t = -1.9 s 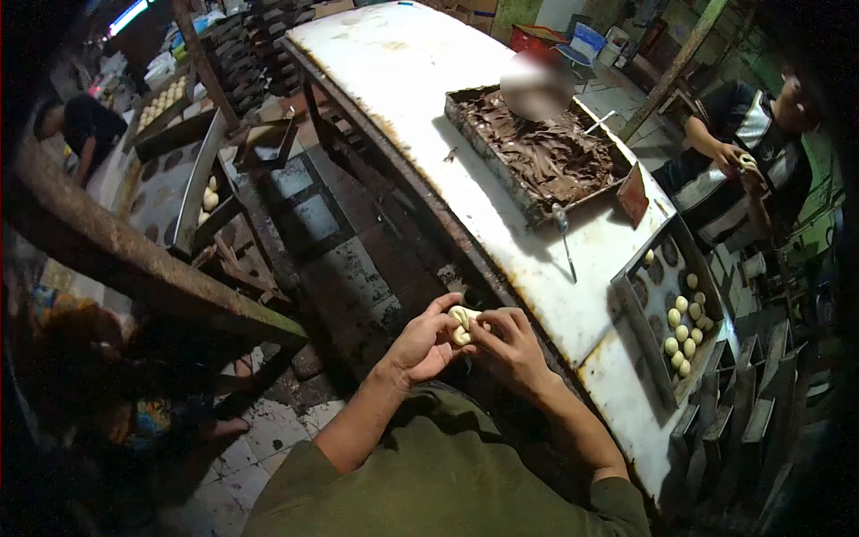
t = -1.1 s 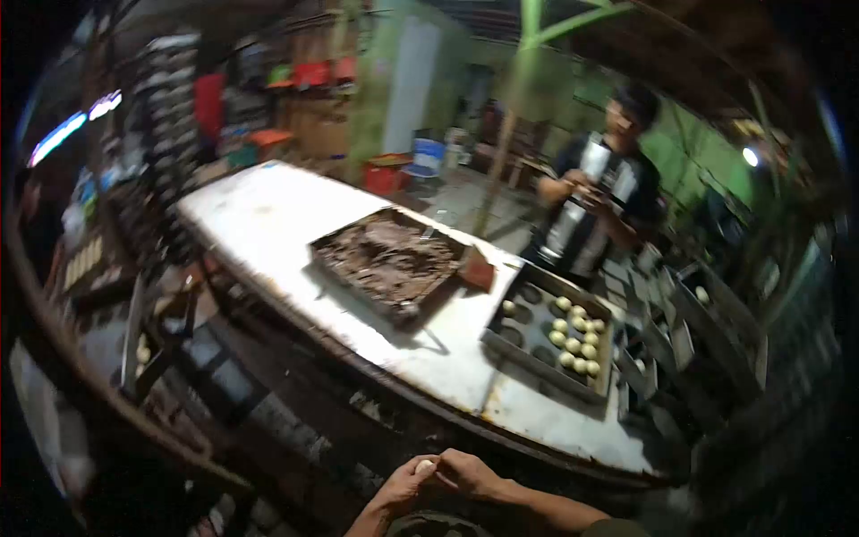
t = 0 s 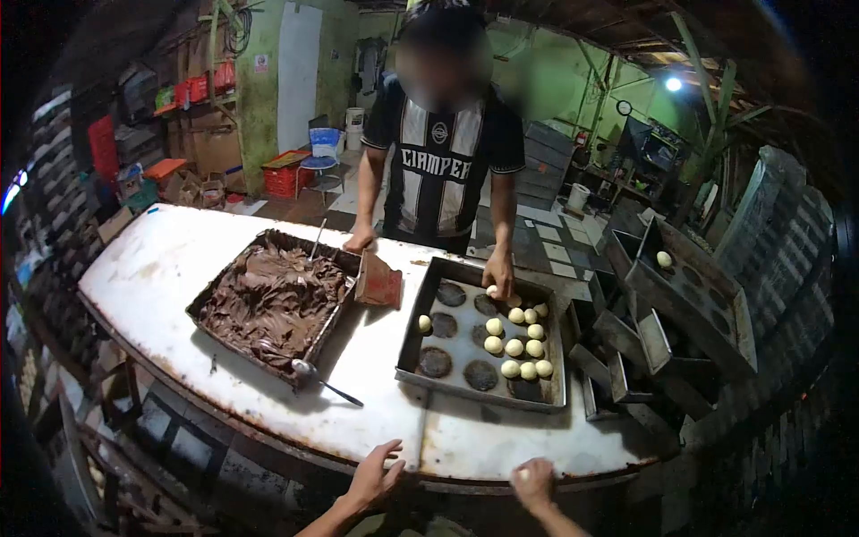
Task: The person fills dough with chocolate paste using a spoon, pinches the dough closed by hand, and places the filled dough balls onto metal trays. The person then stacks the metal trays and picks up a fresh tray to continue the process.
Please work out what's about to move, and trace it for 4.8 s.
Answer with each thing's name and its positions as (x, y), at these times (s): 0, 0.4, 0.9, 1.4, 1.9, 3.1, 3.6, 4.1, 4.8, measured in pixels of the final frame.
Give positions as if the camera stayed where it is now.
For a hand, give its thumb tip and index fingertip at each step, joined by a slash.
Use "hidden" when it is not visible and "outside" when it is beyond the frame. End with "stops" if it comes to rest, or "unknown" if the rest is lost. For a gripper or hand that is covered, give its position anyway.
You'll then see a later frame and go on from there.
pale dough ball: (523, 475) (510, 463) (663, 360) (739, 268) hidden hidden hidden hidden hidden
pale dough ball: (510, 368) (510, 368) (510, 368) (506, 356) hidden (306, 488) (307, 414) (201, 372) (213, 352)
metal spoon: (325, 383) (325, 383) (325, 383) (325, 383) (325, 383) (325, 383) (287, 364) (285, 316) (295, 348)
left hand: (404, 460)/(398, 440) (406, 465)/(411, 450) (512, 369)/(514, 358) (519, 358)/(510, 352) unknown
right hand: (516, 467)/(523, 466) (500, 455)/(506, 456) (526, 481)/(518, 466) (773, 275)/(770, 266) unknown

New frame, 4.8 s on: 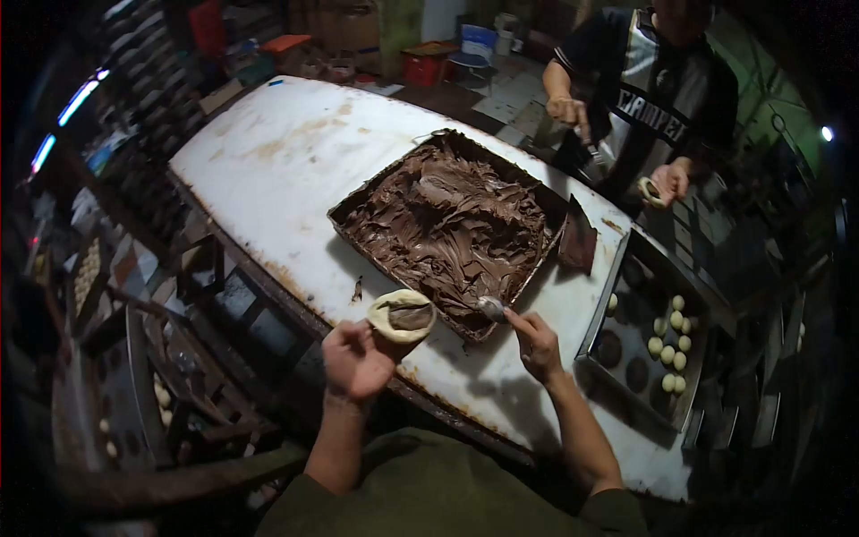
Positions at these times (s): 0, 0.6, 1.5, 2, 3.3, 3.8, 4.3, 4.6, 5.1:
pale dough ball: (401, 315) (475, 481) outside (662, 488) (653, 464) (681, 512) hidden (790, 459) hidden
pale dough ball: (655, 345) (655, 345) (655, 345) (655, 345) (655, 345) (649, 342) (644, 412) (614, 490) outside
metal spoon: (502, 314) (508, 360) stops
left hand: (374, 323)/(407, 297) (471, 477)/(467, 444) outside (671, 489)/(669, 480) (633, 463)/(633, 453) (655, 349)/(658, 332) (657, 408)/(655, 402) (616, 501)/(622, 490) outside
right hand: (512, 331)/(497, 310) (481, 468)/(473, 461) outside (665, 490)/(668, 485) (654, 454)/(656, 456) (683, 514)/(680, 504) unknown

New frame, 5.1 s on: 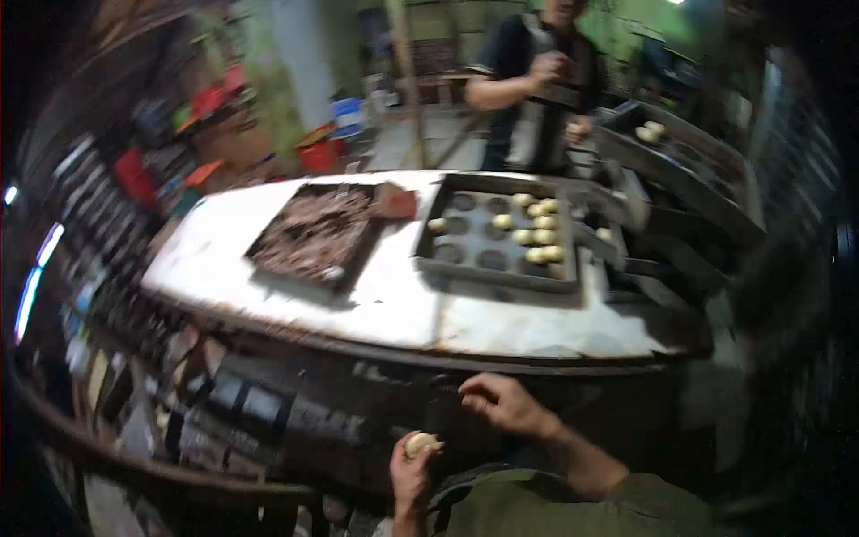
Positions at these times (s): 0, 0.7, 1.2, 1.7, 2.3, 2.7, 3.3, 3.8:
pale dough ball: (421, 446) (359, 366) (352, 305) (266, 304) (259, 258) (299, 292) (298, 360) (340, 419)
metal spoon: (344, 283) (348, 282) (331, 251) (316, 247) (329, 262) (349, 284) stops
left hand: (430, 441)/(420, 428) (360, 371)/(360, 356) (353, 310)/(352, 297) (260, 299)/(269, 294) (246, 262)/(261, 248) (290, 291)/(290, 277) (300, 359)/(301, 343) (339, 419)/(340, 402)
right hand: (470, 398)/(466, 385) (346, 298)/(353, 278) (330, 252)/(322, 238) (311, 240)/(313, 238) (333, 265)/(315, 253) (313, 273)/(309, 276) (304, 357)/(298, 348) (338, 415)/(342, 408)

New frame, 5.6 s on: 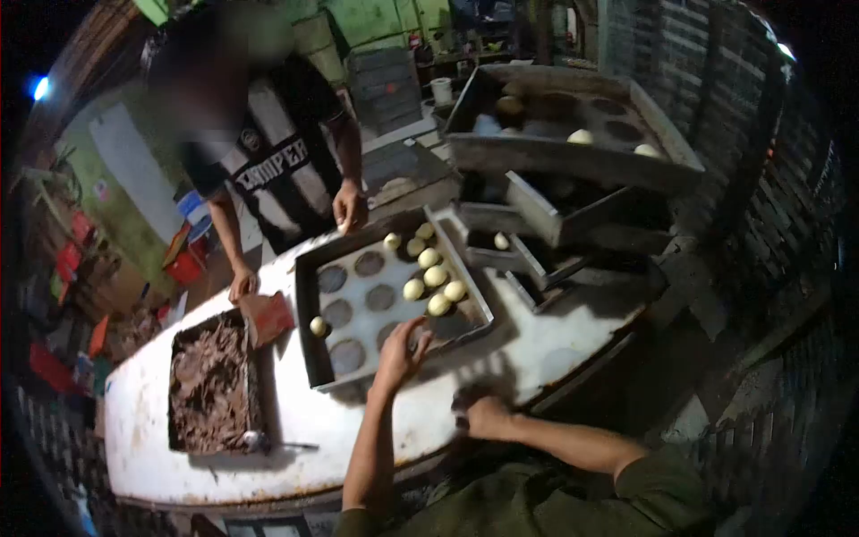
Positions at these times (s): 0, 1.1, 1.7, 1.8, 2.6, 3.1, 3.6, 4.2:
pale dough ball: (462, 422) (628, 126) stops
pale dough ball: (439, 305) (394, 441) outside outside (298, 495) (231, 494) (216, 499) (184, 461)
metal spoon: (279, 444) (279, 444) (279, 444) (279, 444) (258, 459) (215, 381) (219, 404) (214, 445)
left hand: (429, 332)/(422, 318) (415, 448)/(386, 429) outside/(393, 535) outside (285, 495)/(288, 485) (224, 496)/(223, 483) (202, 499)/(207, 488) (170, 471)/(170, 451)
right hand: (468, 408)/(466, 399) (619, 100)/(630, 109) outside outside (270, 460)/(261, 453) (214, 385)/(206, 378) (212, 400)/(213, 395) (217, 442)/(199, 444)

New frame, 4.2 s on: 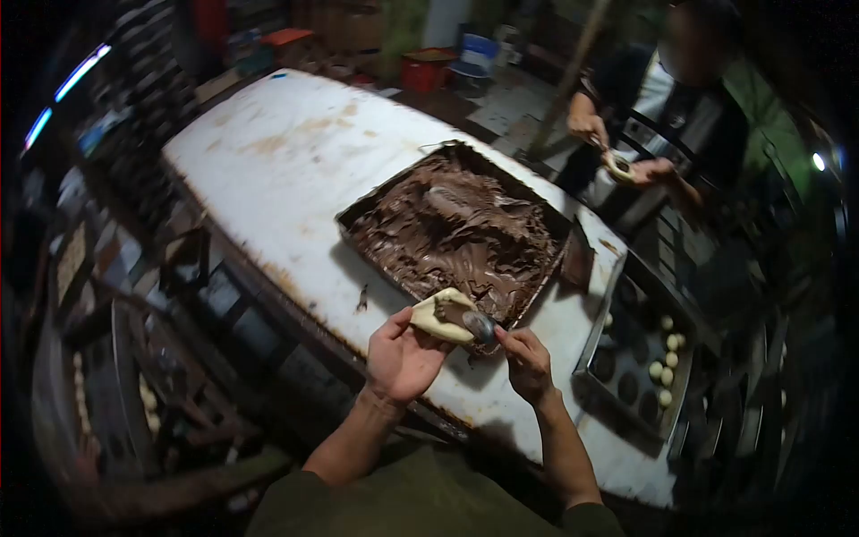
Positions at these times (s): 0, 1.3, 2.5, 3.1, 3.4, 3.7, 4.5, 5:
pale dough ball: (444, 315) outside hidden hidden hidden (640, 484) (787, 417) hidden
pale dough ball: (655, 369) (655, 369) (655, 369) (655, 369) (657, 366) (672, 387) (670, 500) (626, 519)
metal spoon: (487, 330) (510, 365) stops
left hand: (412, 309)/(446, 291) outside (653, 478)/(664, 459) (658, 388)/(667, 379) (659, 376)/(662, 366) (683, 389)/(679, 383) (682, 498)/(678, 487) (634, 524)/(638, 510)
right hand: (510, 342)/(497, 326) outside (639, 480)/(638, 475) (657, 462)/(657, 465) (648, 473)/(648, 472) (645, 481)/(644, 479) (803, 404)/(803, 403) (726, 534)/(733, 528)

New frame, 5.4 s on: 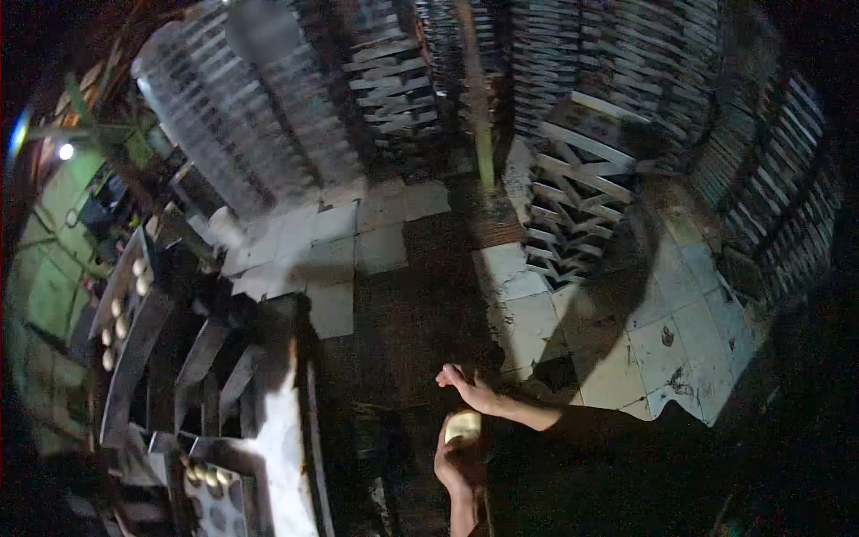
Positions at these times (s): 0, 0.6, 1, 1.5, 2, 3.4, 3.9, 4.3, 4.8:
pale dough ball: (463, 428) (511, 417) (523, 463) (533, 504) (525, 521) hidden outside outside outside
square metal baking tray: (600, 132) (600, 132) (604, 139) (374, 168) (109, 275) (120, 309) (121, 293) stops
left hand: (462, 434)/(458, 408) (500, 398)/(498, 394) (568, 445)/(569, 440) (527, 510)/(528, 504) (518, 533)/(514, 528) (468, 525)/(470, 520) outside outside outside
right hand: (447, 361)/(435, 377) (639, 160)/(638, 163) (617, 182)/(615, 184) (519, 191)/(499, 195) (154, 152)/(156, 159) (116, 360)/(94, 330) (126, 383)/(134, 377) outside outside

